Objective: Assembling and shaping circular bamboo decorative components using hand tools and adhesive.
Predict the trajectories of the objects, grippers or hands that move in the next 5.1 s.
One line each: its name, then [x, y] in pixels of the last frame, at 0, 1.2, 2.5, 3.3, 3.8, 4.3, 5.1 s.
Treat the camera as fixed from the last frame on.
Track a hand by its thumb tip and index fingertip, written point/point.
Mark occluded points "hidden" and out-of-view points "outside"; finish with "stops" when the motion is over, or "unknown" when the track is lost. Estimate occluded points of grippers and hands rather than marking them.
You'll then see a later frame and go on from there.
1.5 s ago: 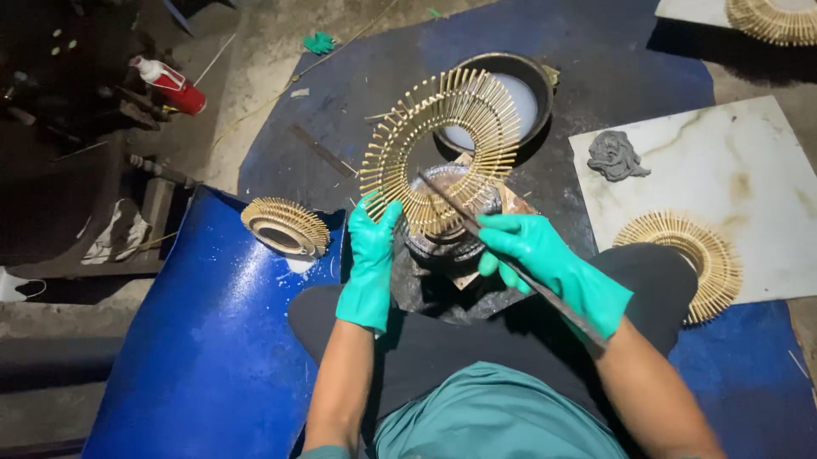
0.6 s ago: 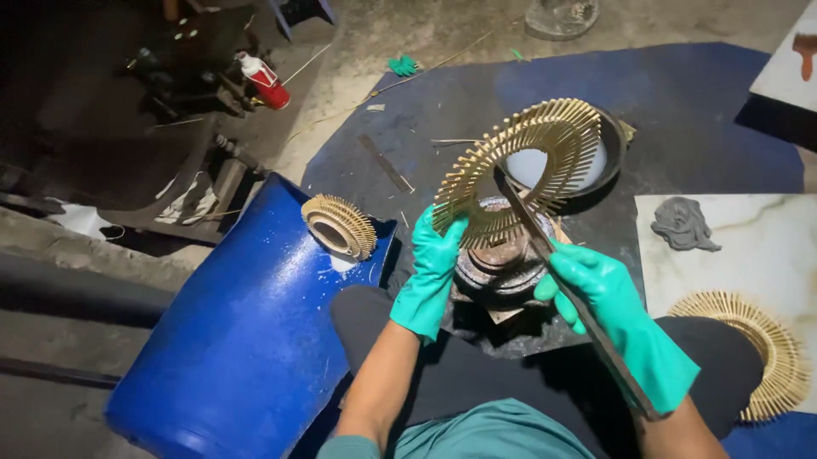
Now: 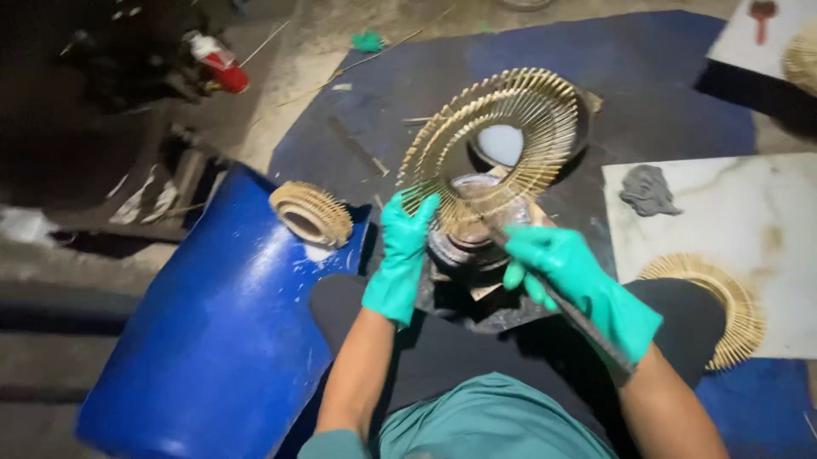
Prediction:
spoked bamboo ring: [488, 147] [473, 164] [478, 167] [473, 173] [481, 164] [471, 170] [479, 177]
long flat metal file: [549, 283] [545, 280] [555, 299] [541, 287] [536, 270] [533, 281] [530, 286]
right hand: [520, 238]/[508, 239] [513, 245]/[498, 241] [514, 248]/[501, 239] [506, 252]/[490, 245] [516, 237]/[498, 230] [505, 251]/[488, 245] [501, 254]/[492, 260]

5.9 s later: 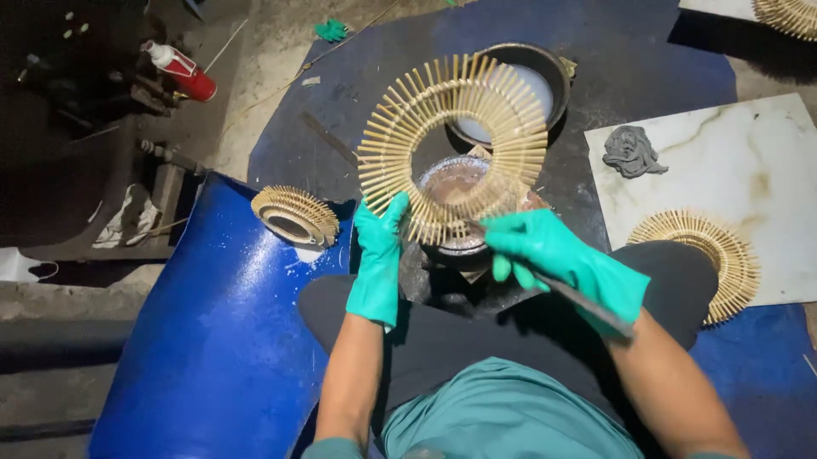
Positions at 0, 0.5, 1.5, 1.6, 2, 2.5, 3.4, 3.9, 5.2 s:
spoked bamboo ring: [452, 150] [448, 154] [464, 175] [465, 173] [463, 168] [458, 171] [455, 177] [458, 174] [453, 192]
long flat metal file: [543, 277] [583, 179] [530, 140] [529, 136] [531, 138] [537, 201] [505, 147] [505, 147] [548, 176]
round mold with square peg: [462, 204] [462, 204] [462, 204] [462, 204] [462, 204] [463, 195] [455, 179] [454, 178] [453, 190]
left hand: [403, 200]/[393, 185] [410, 196]/[403, 181] [419, 207]/[412, 199] [421, 206]/[413, 198] [416, 193]/[406, 182] [422, 175]/[417, 167] [443, 156]/[435, 158] [405, 169]/[411, 167] [470, 211]/[442, 174]
right hand: [495, 231]/[481, 222] [572, 152]/[546, 161] [515, 153]/[519, 156] [515, 149]/[518, 151] [516, 151]/[519, 155] [538, 196]/[554, 194] [455, 150]/[474, 157] [546, 95]/[552, 111] [553, 174]/[546, 184]

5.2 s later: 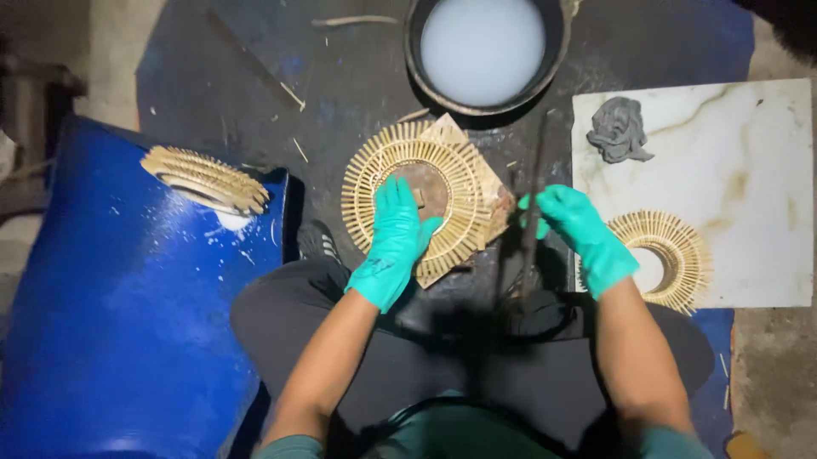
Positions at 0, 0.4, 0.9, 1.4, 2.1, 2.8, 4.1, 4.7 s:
long flat metal file: [531, 214] [539, 279] [507, 302] [517, 309] [513, 313] [516, 305] [521, 296] [507, 300]
left hand: [436, 223]/[404, 178] [431, 218]/[409, 176] [437, 220]/[416, 175] [435, 220]/[416, 175] [425, 215]/[422, 178] [437, 220]/[417, 172] [433, 225]/[436, 182] [431, 220]/[417, 171]
right hand: [535, 201]/[525, 206] [551, 242]/[526, 235] [498, 267]/[486, 245] [514, 277]/[499, 253] [515, 276]/[507, 256] [516, 272]/[507, 253] [520, 267]/[510, 248] [511, 266]/[503, 251]

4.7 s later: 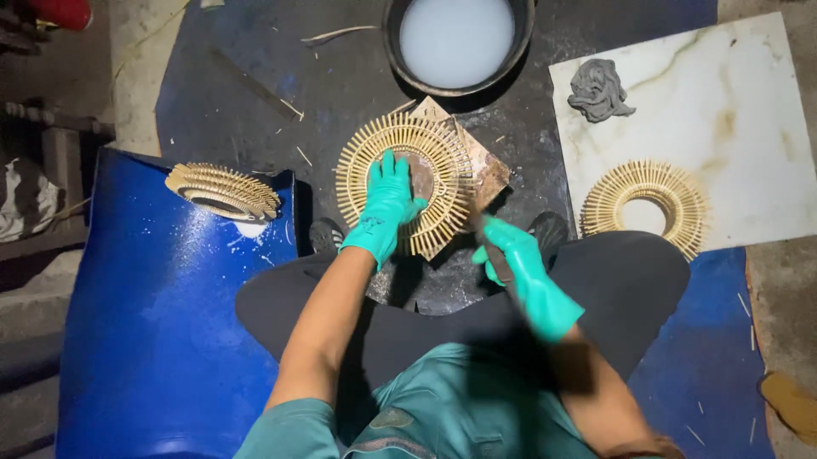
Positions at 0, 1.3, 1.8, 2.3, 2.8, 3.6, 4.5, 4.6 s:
long flat metal file: [495, 258] [487, 258] [490, 252] [490, 253] [488, 256] [620, 209] [515, 234] [507, 236]
left hand: [421, 203]/[403, 158] [414, 212]/[417, 170] [419, 207]/[413, 164] [419, 208]/[416, 166] [421, 200]/[395, 157] [423, 199]/[397, 153] stops
right hand: [496, 227]/[489, 217] [485, 230]/[478, 215] [480, 225]/[472, 214] [480, 227]/[471, 220] [481, 231]/[474, 220] [558, 195]/[553, 164] [471, 213]/[463, 199] [466, 225]/[461, 210]

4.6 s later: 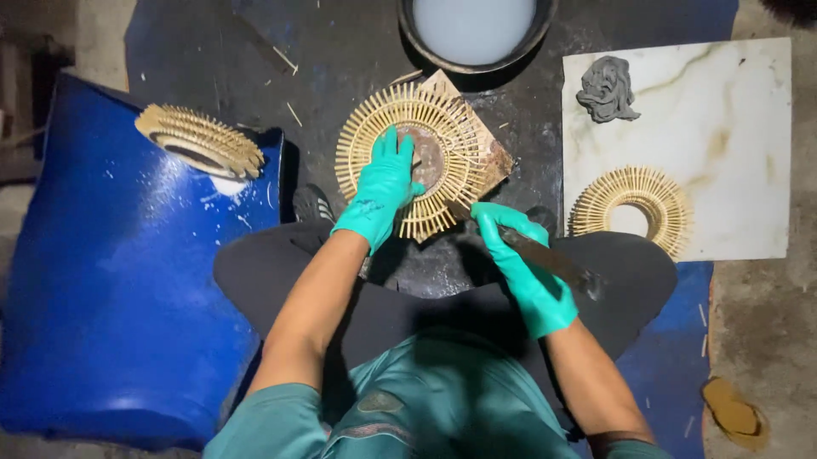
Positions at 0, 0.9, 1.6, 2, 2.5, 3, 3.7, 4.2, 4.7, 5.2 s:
long flat metal file: [523, 246] [541, 247] [544, 253] [535, 251] [538, 251] [536, 252] [530, 269] [517, 253] [513, 247] [512, 254]
left hand: [420, 189]/[408, 135] [412, 189]/[420, 138] [417, 189]/[409, 132] [422, 192]/[416, 141] [410, 196]/[423, 150] [419, 197]/[409, 143] [430, 188]/[413, 138] [429, 192]/[420, 139] [419, 198]/[427, 148] [424, 192]/[420, 143]
right hand: [482, 229]/[477, 213] [488, 214]/[480, 208] [495, 221]/[492, 208] [494, 224]/[485, 208] [495, 222]/[491, 209] [493, 221]/[489, 208] [525, 207]/[514, 197] [513, 214]/[513, 195] [511, 214]/[515, 196] [499, 222]/[495, 209]

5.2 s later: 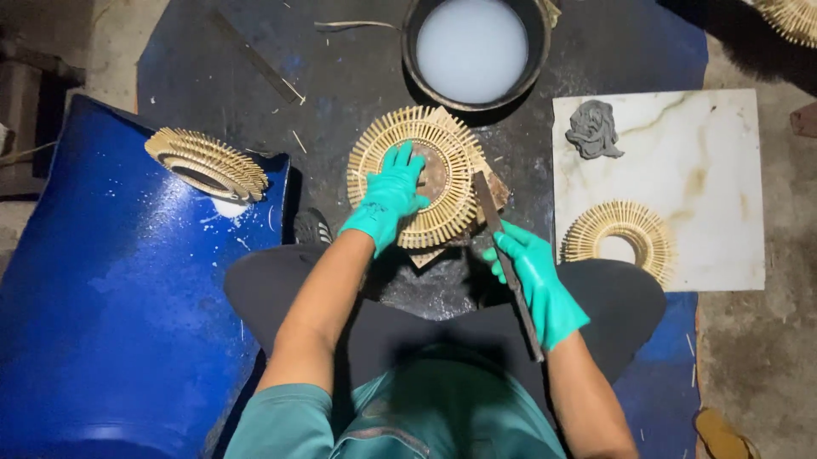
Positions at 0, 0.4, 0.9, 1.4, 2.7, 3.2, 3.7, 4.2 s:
spoked bamboo ring: [416, 177] [409, 172] [415, 178] [420, 179] [424, 174] [431, 170] [428, 166] [418, 170]
long flat metal file: [508, 266] [500, 277] [503, 272] [496, 278] [531, 264] [512, 191] [500, 179] [500, 179]
left hand: [425, 206]/[423, 160] [435, 195]/[410, 152] [425, 206]/[416, 156] [425, 208]/[428, 163] [401, 197]/[396, 159] [373, 179]/[373, 165] [365, 162]/[364, 148] [381, 181]/[377, 171]
right hand: [497, 236]/[492, 225] [491, 244]/[488, 236] [497, 239]/[493, 228] [489, 243]/[483, 235] [536, 211]/[533, 211] [505, 177]/[530, 156] [512, 160]/[515, 152] [466, 120]/[473, 121]

